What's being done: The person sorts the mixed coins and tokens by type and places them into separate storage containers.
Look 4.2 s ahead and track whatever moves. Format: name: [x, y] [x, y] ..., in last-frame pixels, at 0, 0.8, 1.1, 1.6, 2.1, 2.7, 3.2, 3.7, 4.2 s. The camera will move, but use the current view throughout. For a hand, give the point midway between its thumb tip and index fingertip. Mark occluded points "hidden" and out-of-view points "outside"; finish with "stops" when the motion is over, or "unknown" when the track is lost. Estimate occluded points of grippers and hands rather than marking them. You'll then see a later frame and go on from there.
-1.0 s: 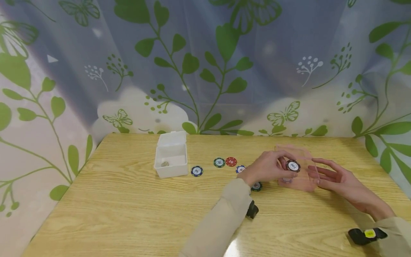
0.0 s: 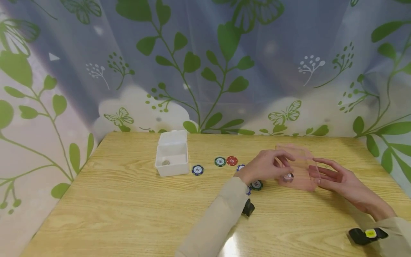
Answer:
left hand: [289, 164] [268, 158] [259, 159] [253, 164] [252, 168] [254, 168] [252, 170] [252, 169] [254, 166]

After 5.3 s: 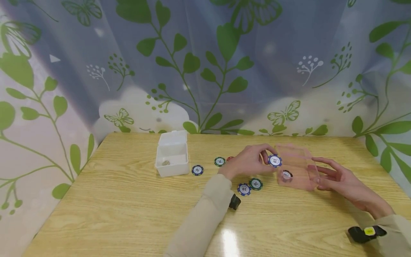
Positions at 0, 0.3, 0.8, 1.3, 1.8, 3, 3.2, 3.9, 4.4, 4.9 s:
blue poker chip: [275, 161] [283, 163] [291, 164] [293, 163] [293, 161] [289, 170] stops
left hand: [274, 161] [281, 164] [287, 165] [290, 163] [291, 160] [285, 158] [281, 158] [263, 161] [257, 168] [256, 178]

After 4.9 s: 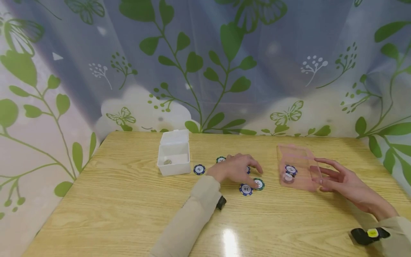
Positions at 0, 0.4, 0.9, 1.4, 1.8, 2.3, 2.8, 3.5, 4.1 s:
green poker chip: [259, 184] [258, 184] [258, 184] [259, 183] [259, 182] [258, 181] [259, 179] [271, 172] [283, 167]
left hand: [258, 178] [257, 182] [256, 183] [256, 182] [258, 182] [257, 181] [257, 179] [268, 172] [283, 168]

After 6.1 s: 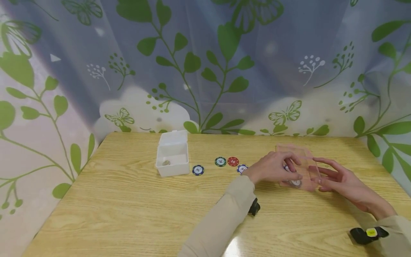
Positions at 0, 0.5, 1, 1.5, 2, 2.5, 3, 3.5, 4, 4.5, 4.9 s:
left hand: [295, 170] [290, 167] [280, 165] [267, 167] [257, 168] [248, 174] [242, 181] [242, 186] stops

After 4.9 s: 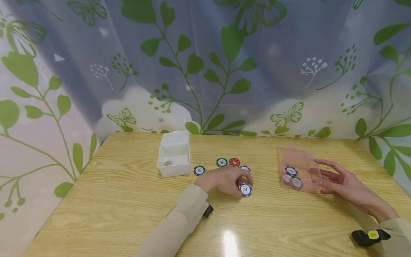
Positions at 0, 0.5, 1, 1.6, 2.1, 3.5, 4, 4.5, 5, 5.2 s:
blue poker chip: [245, 189] [245, 189] [248, 183] [261, 177] [272, 173] [294, 165] [299, 166] [301, 171] [304, 176] [304, 176]
left hand: [244, 188] [242, 188] [246, 183] [260, 178] [269, 173] [293, 166] [296, 167] [298, 166] [296, 167] [294, 167]

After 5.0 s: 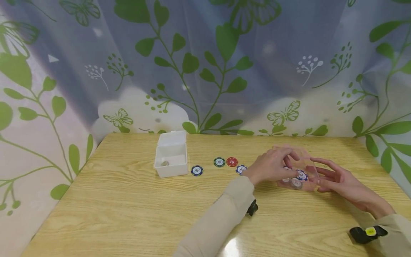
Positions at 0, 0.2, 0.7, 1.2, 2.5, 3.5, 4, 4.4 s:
left hand: [293, 166] [291, 166] [279, 164] [263, 162] [243, 166] [243, 168] stops

